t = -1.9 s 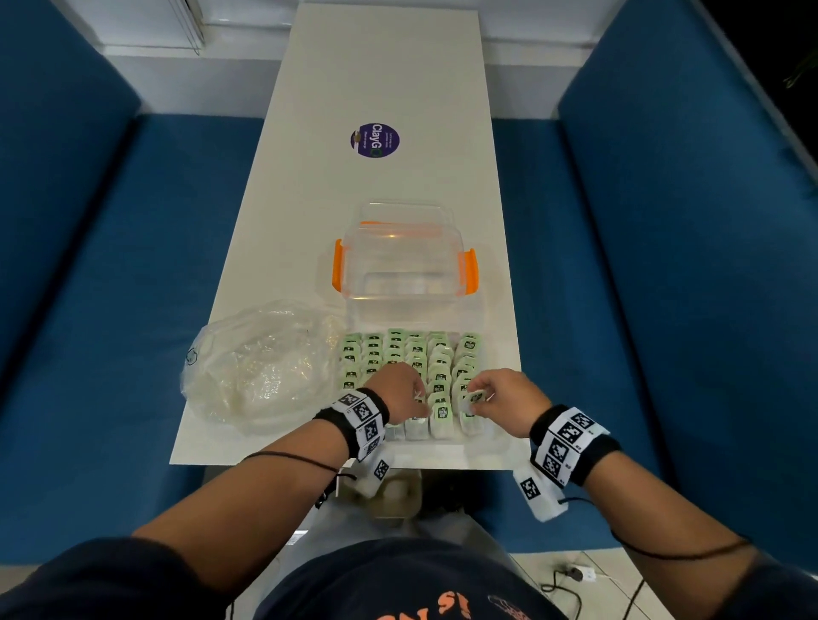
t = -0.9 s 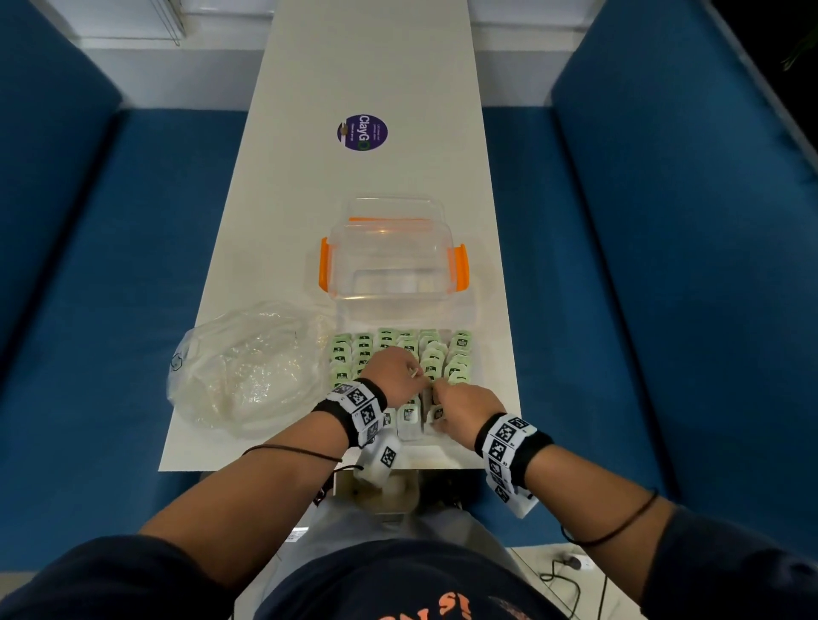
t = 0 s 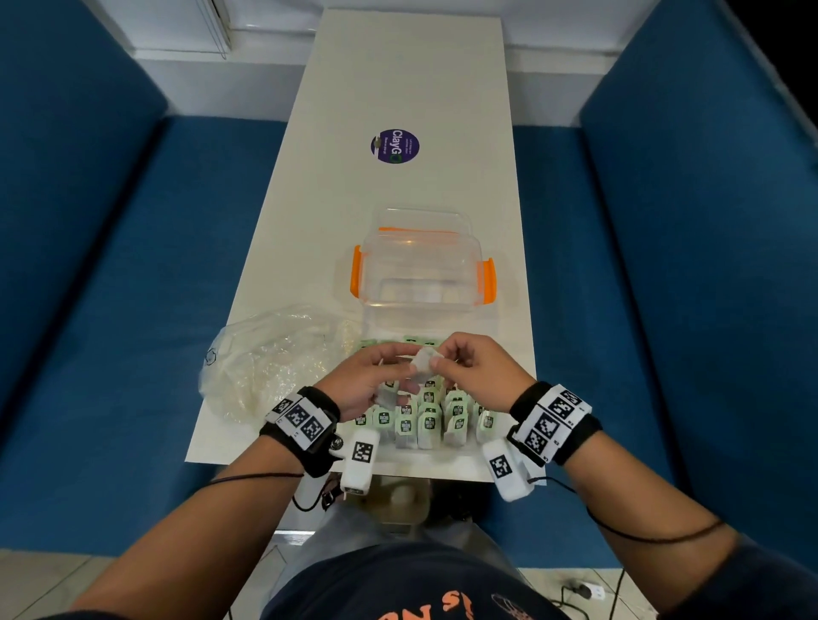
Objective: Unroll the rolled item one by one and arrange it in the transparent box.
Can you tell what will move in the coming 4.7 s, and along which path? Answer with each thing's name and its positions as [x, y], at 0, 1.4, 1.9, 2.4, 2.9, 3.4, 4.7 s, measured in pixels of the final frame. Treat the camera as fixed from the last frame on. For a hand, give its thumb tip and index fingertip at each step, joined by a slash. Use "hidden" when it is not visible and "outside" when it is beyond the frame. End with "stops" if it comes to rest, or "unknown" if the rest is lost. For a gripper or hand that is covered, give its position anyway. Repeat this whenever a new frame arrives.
small green-white packet: [424, 362] [411, 390] [398, 435] [381, 429] [378, 420] [378, 420] hidden
small green-white packet: hidden hidden hidden hidden hidden [357, 378] [366, 411]
left hand: [415, 370]/[423, 353] [382, 404]/[380, 392] [378, 417]/[373, 409] [369, 397]/[367, 402] [388, 359]/[382, 376] [362, 322]/[392, 348] [345, 414]/[339, 414]
right hand: [431, 359]/[438, 365] [408, 398]/[435, 404] [402, 441]/[407, 444] [384, 438]/[404, 442] [383, 409]/[392, 393] [365, 376]/[362, 369] [367, 422]/[390, 422]

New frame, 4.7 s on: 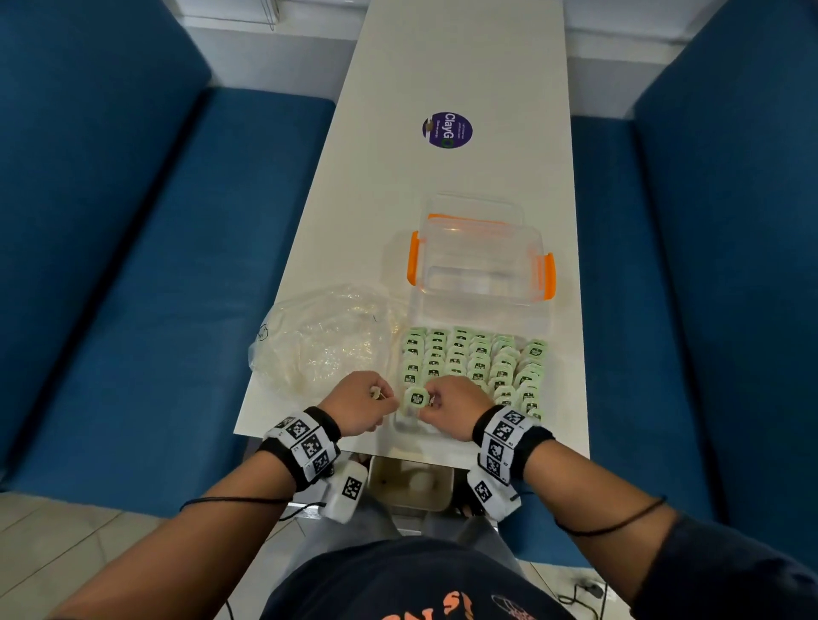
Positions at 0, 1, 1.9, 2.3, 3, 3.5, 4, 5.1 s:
small green-white packet: [376, 392] [379, 404] [464, 370] [511, 390] [495, 420] [476, 423] stops
left hand: [395, 400]/[389, 400] [395, 417]/[390, 399] [462, 385]/[450, 386] [473, 414]/[466, 401] [472, 419]/[462, 418] [466, 405]/[457, 410] [470, 397]/[467, 390] [473, 395]/[468, 389]
right hand: [416, 410]/[440, 412] [408, 417]/[422, 410] [463, 380]/[479, 383] [509, 405]/[535, 415] [495, 437]/[518, 444] [476, 432]/[494, 443] [491, 434]/[494, 441] [496, 407]/[513, 428]

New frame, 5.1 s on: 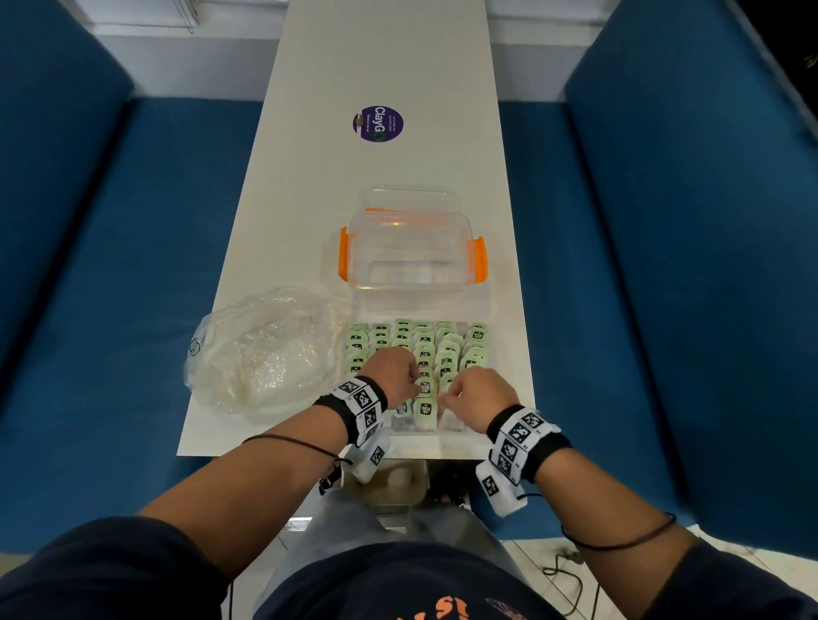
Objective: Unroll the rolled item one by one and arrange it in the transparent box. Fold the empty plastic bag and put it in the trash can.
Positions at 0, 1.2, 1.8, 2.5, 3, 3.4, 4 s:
clear plastic bag: [266, 352] [266, 352] [266, 352] [266, 352] [266, 352] [263, 355] [172, 286]
left hand: [419, 385]/[415, 379] [445, 380]/[430, 390] [440, 379]/[431, 391] [412, 366]/[408, 374] [210, 334]/[205, 335] [193, 354]/[190, 337] [196, 269]/[199, 272]
right hand: [442, 394]/[459, 412] [464, 397]/[465, 394] [464, 395]/[468, 402] [463, 374]/[464, 372] [335, 325]/[344, 314] [298, 335]/[323, 316] [175, 316]/[190, 280]

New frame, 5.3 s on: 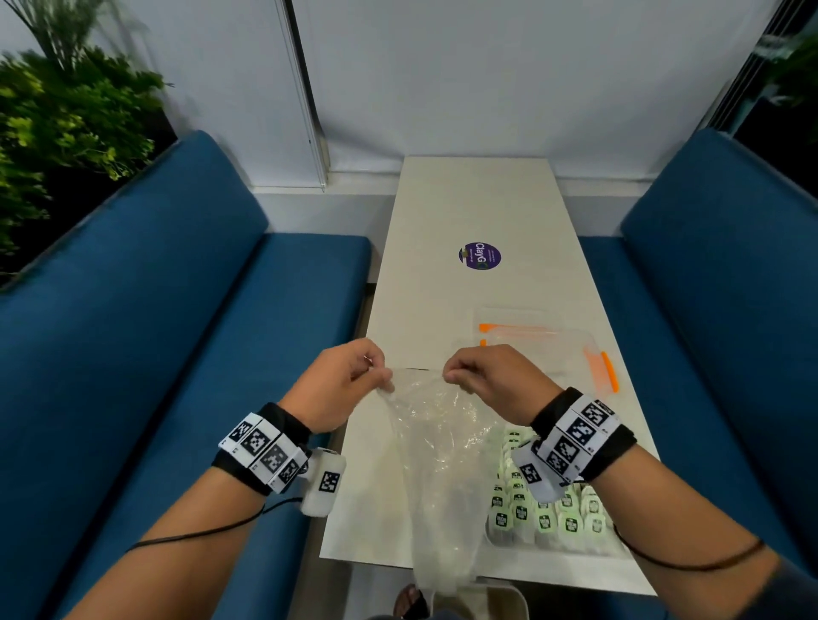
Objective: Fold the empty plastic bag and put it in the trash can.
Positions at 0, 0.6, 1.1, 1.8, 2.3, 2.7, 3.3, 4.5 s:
clear plastic bag: [442, 467] [436, 438] [410, 403] [413, 386] [408, 349] [409, 343] [414, 341] [401, 395]
left hand: [390, 371]/[379, 377] [380, 395]/[378, 388] [385, 346]/[377, 344] [392, 359]/[385, 336] [363, 354]/[368, 349] [348, 338]/[346, 346] [393, 373]/[383, 379] [347, 398]/[355, 401]
right hand: [448, 374]/[450, 382] [456, 350]/[458, 362] [451, 353]/[442, 366] [436, 373]/[432, 380] [446, 351]/[437, 364] [452, 362]/[444, 372] [394, 370]/[407, 351] [417, 401]/[416, 370]

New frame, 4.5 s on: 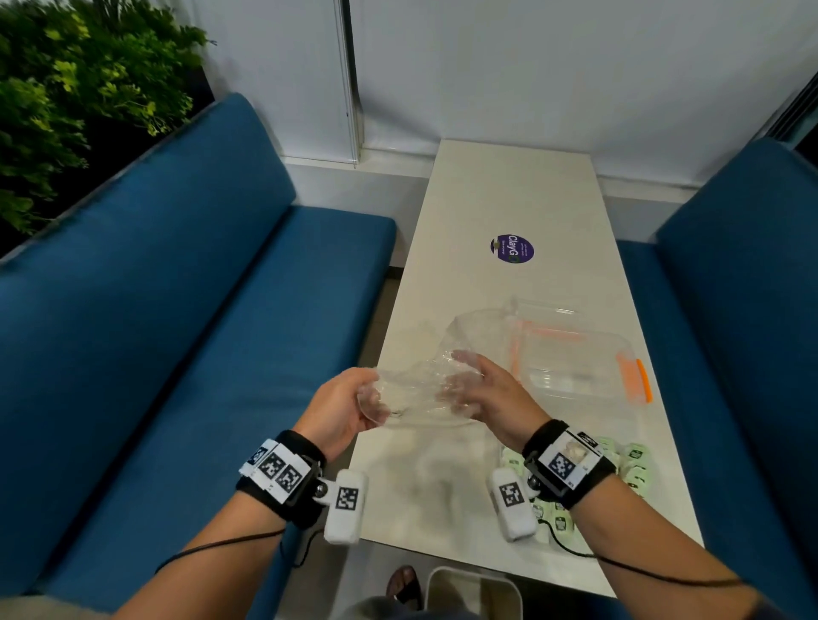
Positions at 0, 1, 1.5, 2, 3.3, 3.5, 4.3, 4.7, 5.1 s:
clear plastic bag: [432, 381] [449, 355] [465, 336] [452, 345] [409, 392] [417, 401] [427, 409] [432, 398] [429, 413]
left hand: [378, 378]/[385, 382] [384, 373]/[380, 364] [398, 393]/[392, 378] [411, 365]/[400, 366] [367, 389]/[370, 390] [388, 407]/[381, 401] [390, 443]/[386, 415] [366, 434]/[369, 449] [374, 455]/[372, 428]
right hand: [451, 389]/[450, 358] [468, 362]/[467, 360] [480, 367]/[493, 369] [486, 367]/[484, 365] [468, 403]/[472, 387] [452, 420]/[458, 407] [463, 419]/[465, 417] [477, 420]/[475, 404] [472, 399]/[473, 406]

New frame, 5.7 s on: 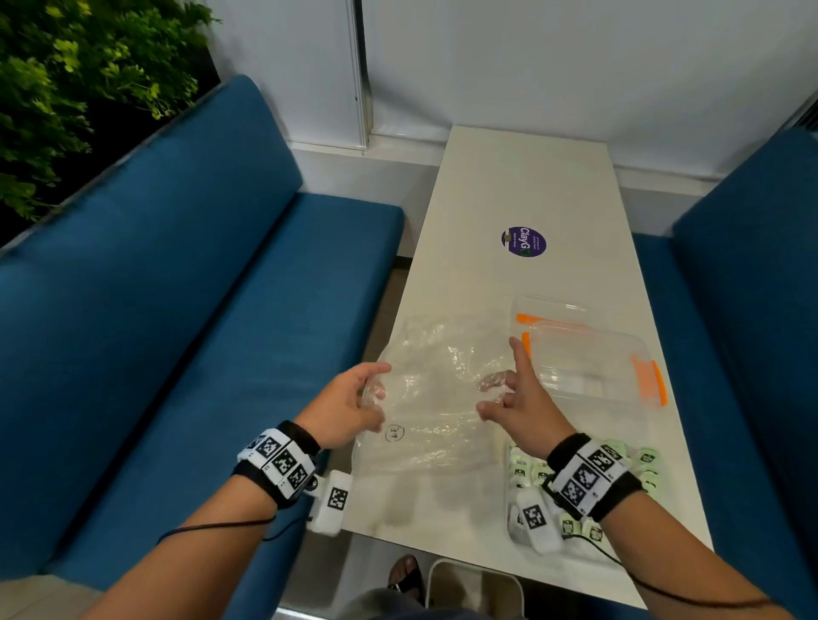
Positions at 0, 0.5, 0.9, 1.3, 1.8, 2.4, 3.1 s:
clear plastic bag: [437, 396] [446, 373] [434, 386] [437, 388] [442, 394] [428, 406] [435, 399]
left hand: [382, 420]/[393, 371] [389, 400]/[401, 368] [376, 354]/[381, 363] [392, 388]/[407, 371] [398, 421]/[405, 362] [351, 389]/[381, 396] [386, 394]/[413, 400]
right hand: [480, 404]/[503, 341] [488, 388]/[490, 340] [480, 387]/[483, 365] [484, 388]/[483, 387] [497, 367]/[486, 350] [491, 427]/[469, 386] [450, 395]/[450, 391]

